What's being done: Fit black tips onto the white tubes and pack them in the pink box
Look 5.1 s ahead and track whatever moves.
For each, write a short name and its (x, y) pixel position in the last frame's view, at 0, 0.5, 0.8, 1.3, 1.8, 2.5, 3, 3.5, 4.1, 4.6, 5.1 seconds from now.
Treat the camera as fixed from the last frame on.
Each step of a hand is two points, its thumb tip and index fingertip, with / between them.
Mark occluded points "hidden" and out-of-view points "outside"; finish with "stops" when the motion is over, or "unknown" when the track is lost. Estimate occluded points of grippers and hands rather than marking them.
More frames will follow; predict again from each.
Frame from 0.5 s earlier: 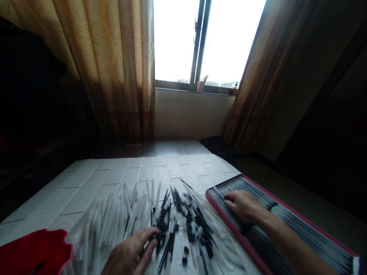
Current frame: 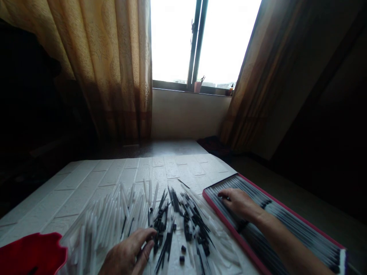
translucent white pen tube: hidden hidden hidden hidden hidden hidden hidden (145, 220) (121, 233) (143, 232) (149, 233)
left hand: (153, 246)/(158, 235) (150, 245)/(156, 234) (153, 244)/(158, 234) (136, 225)/(142, 218) (136, 228)/(143, 224) (138, 242)/(144, 228) (134, 241)/(134, 243) (137, 227)/(137, 222) (120, 212)/(121, 207) (146, 227)/(152, 220) (151, 234)/(158, 226)
right hand: (223, 198)/(216, 196) (237, 208)/(238, 218) (240, 215)/(241, 226) (190, 211)/(192, 221) (166, 209)/(165, 215) (177, 204)/(176, 209) (175, 205)/(174, 210) (166, 213)/(162, 213) (166, 214)/(164, 217) (168, 198)/(168, 198) (159, 203)/(163, 202)

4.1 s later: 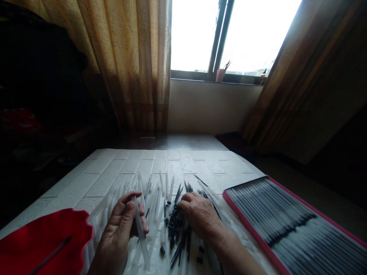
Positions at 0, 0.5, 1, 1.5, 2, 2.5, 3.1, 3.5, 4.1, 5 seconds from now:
translucent white pen tube: (139, 223) (160, 224) (166, 226) (163, 227) (162, 223) (161, 221) (160, 220) (162, 221) (166, 220) (166, 221)
thin black ink refill: hidden (187, 193) (184, 193) (170, 211) hidden hidden hidden hidden hidden hidden
left hand: (139, 202)/(139, 197) (163, 221)/(168, 213) (169, 228)/(174, 220) (168, 227)/(174, 221) (165, 221)/(169, 214) (163, 219)/(165, 211) (161, 217)/(163, 209) (163, 219)/(166, 210) (165, 224)/(167, 222) (165, 224)/(167, 224)
right hand: (182, 209)/(180, 212) (185, 193)/(185, 193) (178, 198)/(181, 197) (178, 213)/(170, 207) (190, 227)/(181, 224) (193, 217)/(186, 217) (175, 236)/(173, 238) (178, 223)/(174, 224) (177, 208)/(175, 212) (176, 204)/(178, 207)

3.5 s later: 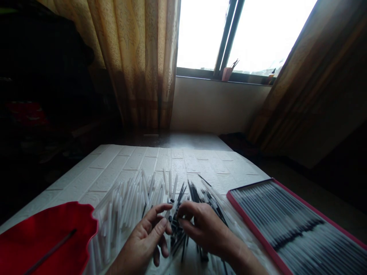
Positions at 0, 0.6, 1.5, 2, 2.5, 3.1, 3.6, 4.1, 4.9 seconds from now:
translucent white pen tube: (166, 218) (170, 218) (170, 219) (170, 219) (171, 220) (170, 223) (170, 225) (171, 226) (170, 221)
left hand: (167, 217)/(170, 207) (170, 222)/(171, 219) (170, 222)/(170, 222) (171, 221)/(171, 220) (174, 225)/(174, 223) (172, 225)/(173, 226) (170, 229)/(174, 230) (171, 232)/(174, 232) (163, 221)/(159, 240)
right hand: (182, 221)/(177, 223) (182, 207)/(180, 210) (182, 202)/(183, 206) (177, 214)/(173, 212) (176, 214)/(175, 215) (173, 218)/(173, 218) (176, 220)/(175, 225) (174, 216)/(186, 232) (185, 214)/(183, 217)

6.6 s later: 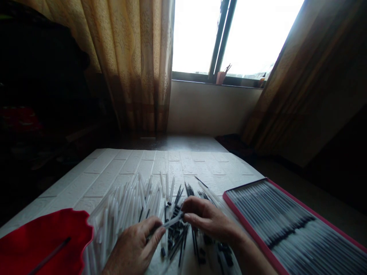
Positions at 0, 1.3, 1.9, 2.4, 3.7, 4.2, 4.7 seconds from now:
translucent white pen tube: (169, 223) (169, 224) (170, 227) (169, 224) (159, 215) (150, 211) hidden
left hand: (161, 229)/(162, 237) (162, 229)/(163, 238) (162, 229)/(163, 238) (162, 229)/(162, 239) (157, 214)/(159, 211) (153, 210)/(157, 217) unknown
right hand: (182, 217)/(183, 217) (183, 220)/(182, 218) (181, 213)/(186, 224) (183, 220)/(181, 223) (182, 232)/(179, 234) (187, 210)/(184, 215) (191, 211)/(186, 213)

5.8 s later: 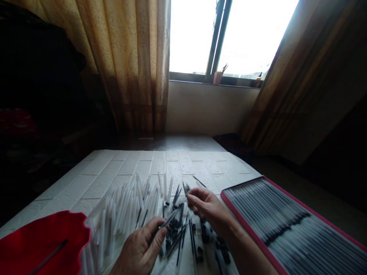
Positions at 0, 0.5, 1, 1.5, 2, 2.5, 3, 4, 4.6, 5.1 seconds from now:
translucent white pen tube: (164, 225) (166, 223) (168, 223) (167, 223) (166, 223) (166, 223) (170, 215) (234, 189) hidden hidden
small pen tip: (187, 196) (181, 208) hidden hidden hidden hidden hidden hidden hidden hidden
left hand: (164, 229)/(168, 231) (164, 231)/(169, 228) (163, 229)/(169, 224) (162, 230)/(168, 226) (161, 232)/(166, 227) (160, 231)/(165, 226) (161, 228)/(166, 221) (162, 229)/(166, 223) stops
right hand: (184, 196)/(187, 199) (180, 208)/(181, 207) (177, 211)/(177, 217) (172, 207)/(182, 225) (171, 207)/(181, 227) (170, 206)/(178, 226) (181, 194)/(188, 213) (226, 183)/(222, 183) (248, 201)/(243, 201) (249, 201)/(241, 198)

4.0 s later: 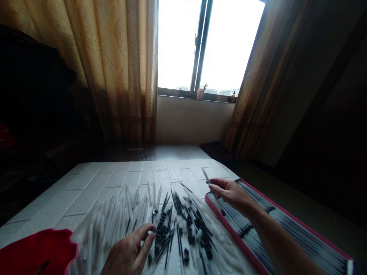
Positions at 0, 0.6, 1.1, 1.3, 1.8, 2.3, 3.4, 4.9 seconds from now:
left hand: (151, 235)/(155, 230) (149, 236)/(155, 231) (150, 235)/(156, 232) (149, 234)/(155, 230) (140, 224)/(143, 228) (142, 230)/(145, 227) (146, 252)/(144, 253) (133, 214)/(129, 212)
right hand: (206, 186)/(204, 187) (227, 202)/(224, 203) (228, 202)/(222, 201) (231, 196)/(224, 195) (188, 198)/(185, 201) (179, 206)/(176, 209) (184, 223)/(176, 225) (185, 227)/(187, 232)

